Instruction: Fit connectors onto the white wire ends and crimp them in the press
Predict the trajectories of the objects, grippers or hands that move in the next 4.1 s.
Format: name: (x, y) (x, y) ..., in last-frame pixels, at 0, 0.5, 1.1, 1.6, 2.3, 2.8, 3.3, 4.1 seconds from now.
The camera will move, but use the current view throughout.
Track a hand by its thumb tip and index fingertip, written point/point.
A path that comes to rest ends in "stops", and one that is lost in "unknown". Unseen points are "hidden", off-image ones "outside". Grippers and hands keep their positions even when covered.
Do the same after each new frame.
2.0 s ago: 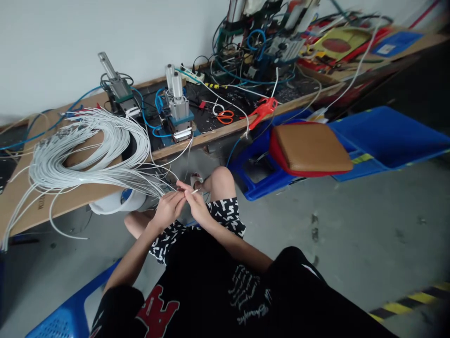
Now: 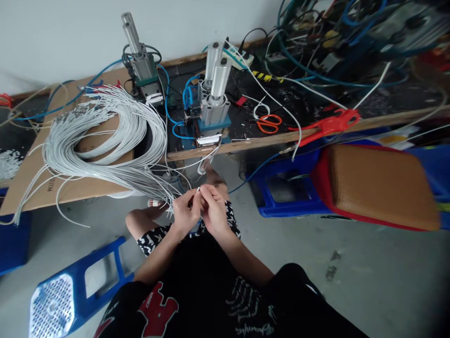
white wire: (198, 191) (201, 195) (197, 191) (196, 189) (196, 188) (195, 185) (195, 185) (203, 182)

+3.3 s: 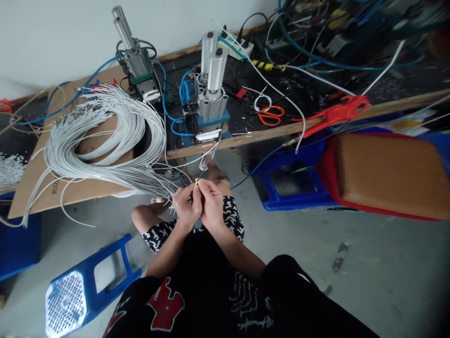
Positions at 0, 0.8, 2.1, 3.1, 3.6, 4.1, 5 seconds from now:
white wire: (195, 183) (203, 180) (203, 180) (205, 178) (205, 177) (200, 174) (206, 154)
left hand: (196, 187)/(203, 186) (205, 184)/(209, 185) (205, 182)/(209, 181) (204, 184)/(207, 183) (204, 182)/(208, 184) (204, 175)/(207, 180) (212, 150)/(211, 159)
right hand: (199, 181)/(196, 183) (204, 180)/(201, 179) (208, 176)/(206, 179) (208, 172)/(206, 174) (209, 171)/(204, 173) (207, 177)/(202, 180) (201, 175)/(197, 176)

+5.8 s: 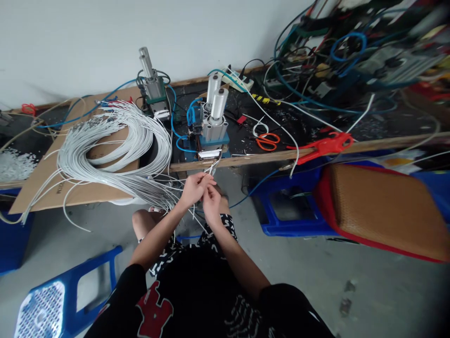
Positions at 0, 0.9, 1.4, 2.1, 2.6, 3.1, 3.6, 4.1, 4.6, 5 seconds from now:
white wire: (210, 173) (203, 173) (201, 177) (201, 174) stops
left hand: (212, 175)/(213, 180) (198, 184)/(199, 188) (200, 181)/(199, 187) (201, 174)/(199, 184) stops
right hand: (202, 185)/(199, 192) (204, 173)/(196, 178) (220, 218)/(223, 209) (229, 243)/(238, 230) (229, 242)/(239, 229) stops

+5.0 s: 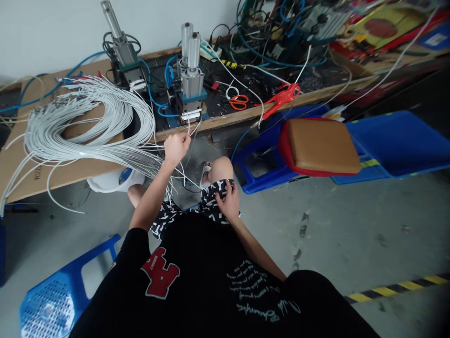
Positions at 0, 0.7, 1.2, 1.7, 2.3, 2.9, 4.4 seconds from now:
white wire: (188, 132) (187, 133) (187, 133) (188, 133) (187, 133) (188, 134) (189, 145)
left hand: (188, 134)/(189, 147) (188, 135)/(188, 147) (188, 134)/(189, 146) (188, 135)/(190, 146) (188, 135)/(189, 146) (188, 136)/(190, 146) (187, 150)/(188, 153)
right hand: (218, 193)/(227, 181) (222, 194)/(234, 181) (222, 194)/(234, 181) (222, 194)/(234, 181) (220, 193)/(231, 180) (218, 191)/(229, 179) (199, 154)/(196, 146)

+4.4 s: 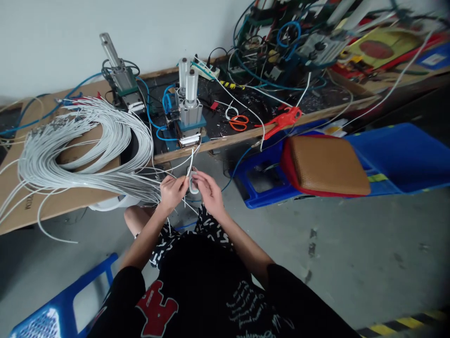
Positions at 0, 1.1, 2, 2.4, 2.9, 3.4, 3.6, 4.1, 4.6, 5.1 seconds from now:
white wire: (188, 173) (187, 179) (186, 186) (186, 202) (173, 199) hidden hidden hidden hidden hidden
coiled bundle of white wires: (88, 155) (88, 155) (88, 155) (88, 155) (88, 155) (100, 158) (99, 158) (101, 158) (100, 160) (96, 153)
left hand: (186, 178)/(187, 180) (183, 190)/(186, 191) (183, 193)/(185, 194) (181, 206)/(181, 208) (164, 200)/(167, 196) (141, 191)/(140, 192) (150, 187)/(149, 187) (157, 191)/(157, 190) unknown
right hand: (199, 184)/(196, 174) (189, 164)/(184, 163) (189, 166)/(185, 172) (197, 198)/(197, 197) (180, 199)/(181, 187) (156, 208)/(155, 187) (154, 209)/(153, 187) (164, 209)/(162, 196) (168, 204)/(167, 193) (177, 203)/(175, 191)

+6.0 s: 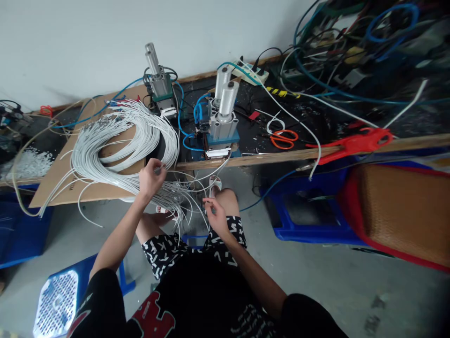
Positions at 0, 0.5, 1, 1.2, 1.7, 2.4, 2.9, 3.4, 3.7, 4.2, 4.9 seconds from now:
pair of white wires: (160, 170) (127, 140) (216, 191) (217, 196) (220, 193) (217, 202) (208, 238) (204, 243) (201, 244) (203, 242) (207, 225)
left hand: (162, 169)/(162, 166) (140, 138)/(144, 137) (223, 206)/(213, 214) (221, 206)/(214, 211) (216, 197)/(219, 198) (218, 206)/(220, 209) (206, 241)/(208, 245) (203, 246)/(206, 251) (200, 247)/(204, 252) (201, 246)/(204, 251) (208, 228)/(208, 234)
right hand: (207, 203)/(203, 200) (212, 210)/(208, 211) (226, 191)/(209, 181) (222, 191)/(207, 188) (237, 183)/(233, 179) (225, 196)/(222, 196) (215, 237)/(213, 236) (211, 243)/(209, 242) (207, 244)/(206, 242) (208, 244)/(207, 241) (210, 220)/(209, 222)

